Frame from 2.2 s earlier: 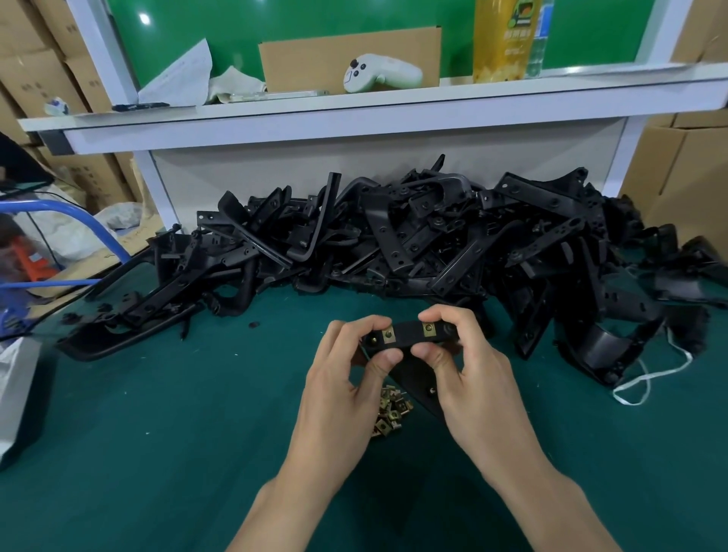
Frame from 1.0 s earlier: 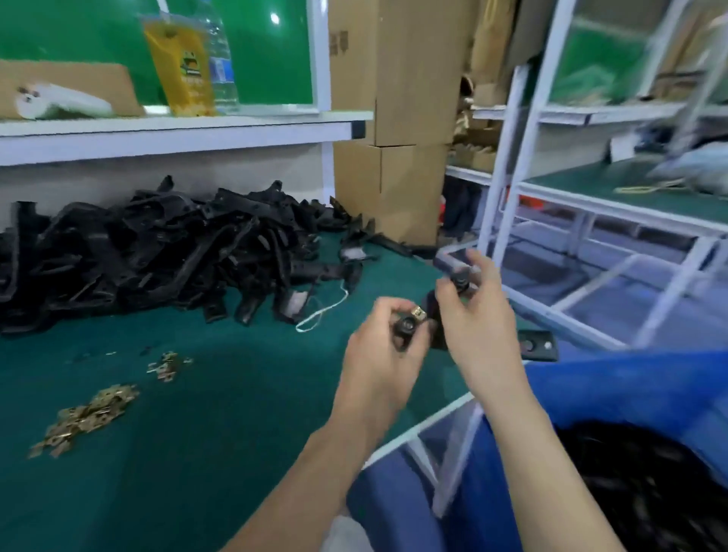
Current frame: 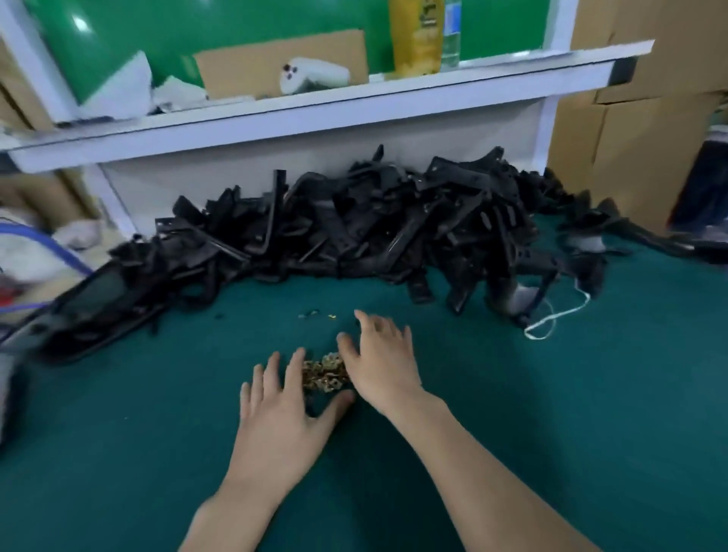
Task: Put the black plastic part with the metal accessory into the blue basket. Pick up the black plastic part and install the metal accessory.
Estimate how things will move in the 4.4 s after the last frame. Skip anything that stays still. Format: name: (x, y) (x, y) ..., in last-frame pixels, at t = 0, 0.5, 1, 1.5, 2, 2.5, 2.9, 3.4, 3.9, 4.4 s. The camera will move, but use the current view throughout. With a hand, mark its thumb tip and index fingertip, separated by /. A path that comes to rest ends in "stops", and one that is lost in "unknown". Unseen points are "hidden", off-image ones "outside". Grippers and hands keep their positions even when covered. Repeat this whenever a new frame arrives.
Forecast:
black plastic bracket: hidden hidden hidden (423, 278) (414, 301) (427, 274) (408, 277) (337, 305) (351, 302) (357, 306)
pile of brass clips: (324, 373) (336, 340) (339, 339) (342, 335) (330, 340) (313, 329) stops
left hand: (349, 389)/(302, 343) (353, 349)/(332, 303) (369, 344)/(368, 328) (361, 336)/(367, 330) (356, 330)/(361, 325) (362, 325)/(359, 315) (342, 311)/(350, 303) (339, 343)/(349, 342) (340, 319)/(352, 304) (338, 334)/(356, 296)
right hand: (341, 330)/(357, 305) (343, 305)/(340, 285) (394, 300)/(408, 267) (405, 302)/(416, 282) (393, 321)/(415, 306) (411, 282)/(413, 281) (428, 264)/(411, 279) (324, 311)/(326, 298) (373, 289)/(373, 287) (364, 308)/(361, 281)

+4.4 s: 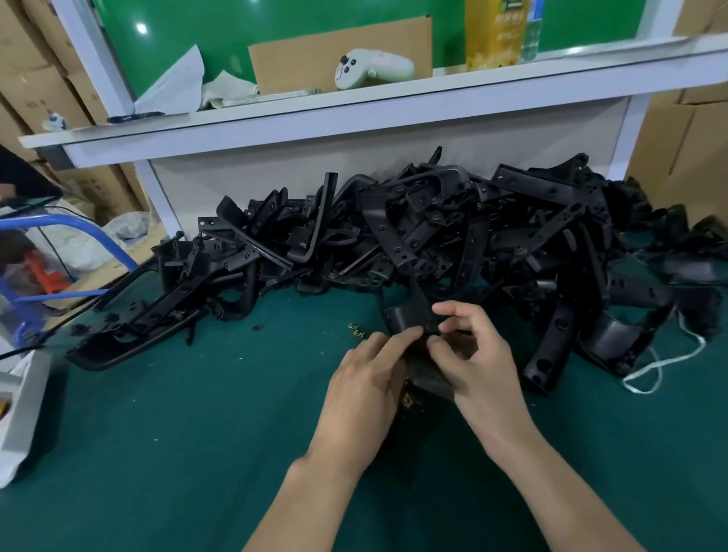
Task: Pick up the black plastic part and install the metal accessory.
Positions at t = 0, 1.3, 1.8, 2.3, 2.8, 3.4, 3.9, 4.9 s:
black plastic bracket: (421, 336) (437, 307) (454, 310) (418, 333) stops
small brass clip: hidden hidden (379, 340) (376, 329) (374, 322) (360, 326) (363, 324) (350, 326)
left hand: (396, 365)/(420, 323) (403, 341)/(407, 341) (374, 330)/(390, 322) (370, 334)/(380, 319) (365, 317)/(379, 323) (361, 328)/(371, 329) (363, 328)/(371, 325) (361, 330)/(364, 316)
right hand: (430, 339)/(431, 308) (445, 309)/(466, 267) (454, 310)/(476, 276) (415, 339)/(430, 296) (417, 339)/(433, 295) stops

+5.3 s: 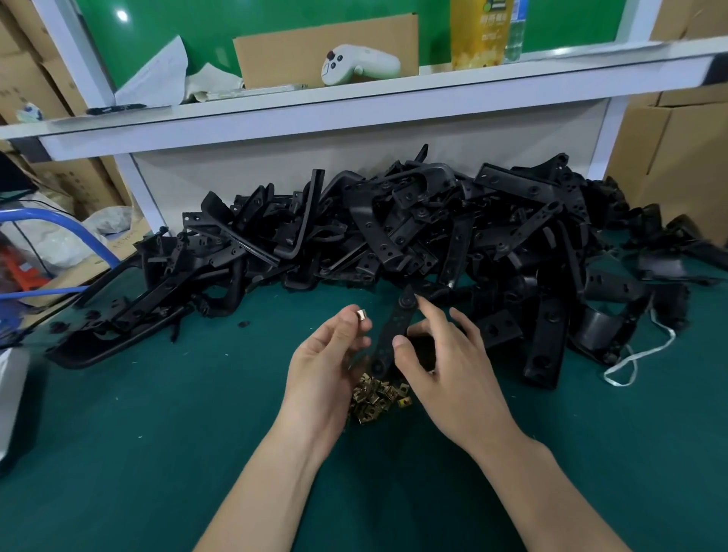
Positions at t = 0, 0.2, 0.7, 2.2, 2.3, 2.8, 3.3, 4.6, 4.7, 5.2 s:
black plastic bracket: (398, 330) (387, 338) (384, 343) (401, 336) (402, 337) (398, 340) (415, 333) stops
small brass clip: (361, 314) (370, 320) (374, 326) (395, 335) (396, 335) (408, 324) (419, 320) stops
small brass clip: hidden hidden hidden hidden hidden hidden hidden (370, 346) (367, 341) (352, 325)
left hand: (355, 314)/(366, 309) (361, 313)/(370, 311) (365, 319)/(373, 315) (382, 342)/(394, 326) (380, 345)/(395, 328) (360, 362)/(356, 341) (387, 380)/(374, 364) (364, 349)/(376, 339) (364, 344)/(375, 334) (342, 330)/(359, 321)
right hand: (402, 335)/(414, 294) (395, 337)/(402, 297) (389, 343)/(396, 301) (398, 348)/(398, 323) (398, 347)/(399, 324) (409, 337)/(409, 327) (421, 324)/(428, 333) stops

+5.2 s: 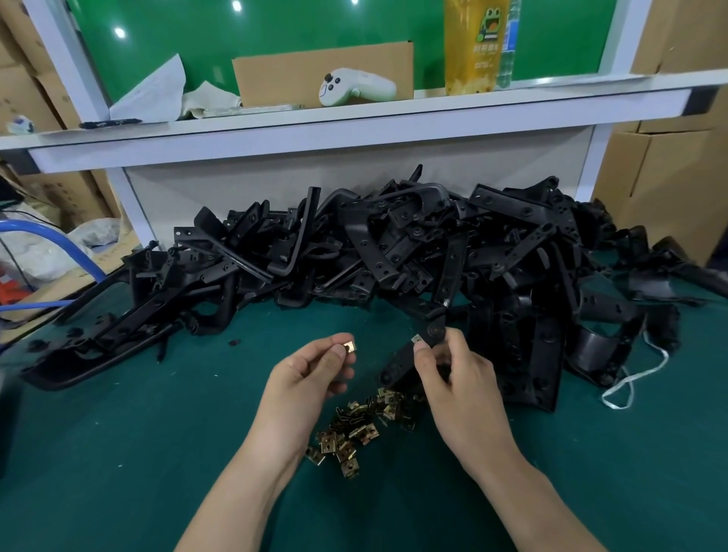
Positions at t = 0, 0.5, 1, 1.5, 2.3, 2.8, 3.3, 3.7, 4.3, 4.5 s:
black plastic bracket: (411, 356) (410, 356) (410, 356) (411, 356) (410, 356) (407, 359) (398, 367) stops
small brass clip: (416, 339) (415, 340) (416, 340) (416, 340) (416, 340) (413, 343) (406, 348) stops
small brass clip: (348, 346) (339, 340) (329, 335) (333, 335) (315, 350) (346, 358) (371, 372) stops
left hand: (337, 351)/(355, 342) (337, 351)/(346, 335) (328, 342)/(344, 338) (333, 350)/(338, 330) (319, 350)/(315, 339) (336, 343)/(338, 332) (364, 354)/(369, 348) stops

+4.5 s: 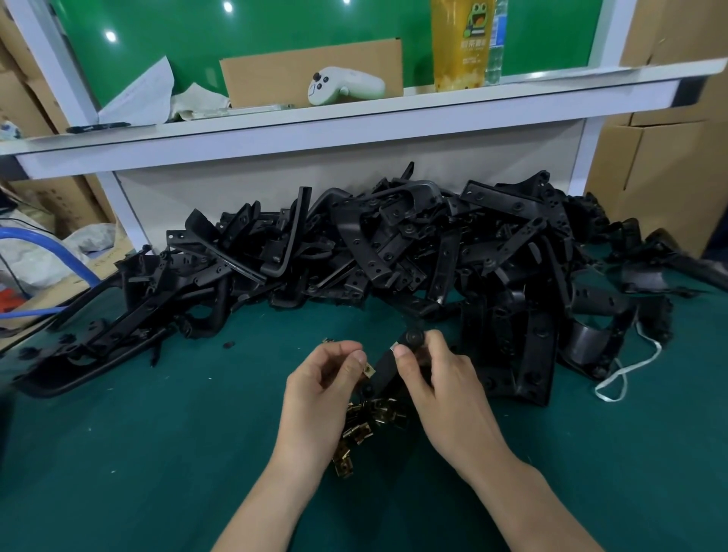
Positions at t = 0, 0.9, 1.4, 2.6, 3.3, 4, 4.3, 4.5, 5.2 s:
black plastic bracket: (387, 366) (395, 357) (395, 359) (398, 343) (378, 309) (385, 304) (390, 300) (391, 298) (390, 344)
small brass clip: (395, 346) (403, 341) (403, 340) (409, 332) (389, 358) (399, 347) (399, 348) (401, 348) (410, 337)
small brass clip: (369, 370) (376, 361) (382, 369) (379, 355) (370, 352) (361, 349) (362, 348) (363, 349) (369, 340)
left hand: (359, 353)/(364, 349) (394, 384)/(380, 353) (392, 385)/(385, 368) (389, 369)/(379, 344) (344, 365)/(343, 360) (368, 364)/(362, 314) (362, 363)/(355, 327) (363, 363)/(353, 333) (367, 356)/(367, 332)
right hand: (402, 348)/(404, 359) (414, 343)/(411, 352) (412, 343)/(409, 351) (429, 336)/(409, 339) (386, 375)/(384, 340) (387, 353)/(392, 331) (385, 354)/(392, 336) (386, 354)/(394, 338) (383, 359)/(399, 327)

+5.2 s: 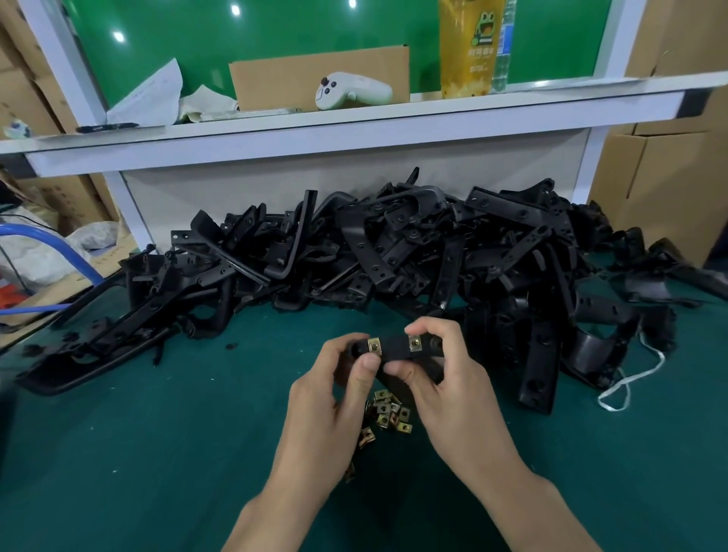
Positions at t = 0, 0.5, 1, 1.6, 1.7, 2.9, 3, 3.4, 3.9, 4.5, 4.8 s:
black plastic bracket: (396, 349) (395, 359) (391, 359) (389, 360) (390, 359) (381, 343) (380, 335) (379, 327) (387, 348) (391, 361) (392, 362)
small brass clip: (415, 343) (413, 349) (410, 351) (407, 350) (407, 352) (397, 352) (394, 356) (395, 366) (399, 347) (405, 338) (405, 337)
small brass clip: (374, 345) (374, 355) (370, 354) (368, 354) (369, 355) (361, 357) (360, 357) (362, 355) (359, 343) (363, 338) (364, 338)
left hand: (373, 361)/(373, 336) (380, 371)/(376, 343) (371, 371)/(378, 345) (374, 376)/(373, 346) (375, 375)/(375, 342) (369, 363)/(368, 347) (365, 362)/(365, 352) (358, 368)/(364, 351) (365, 360)/(363, 320) stops
right hand: (388, 365)/(404, 333) (400, 366)/(402, 343) (396, 369)/(399, 343) (386, 367)/(394, 341) (384, 367)/(396, 340) (390, 361)/(397, 339) (390, 360)/(399, 344) (398, 367)/(406, 360) (382, 366)/(405, 333) (386, 352)/(407, 325) (386, 352)/(405, 325)

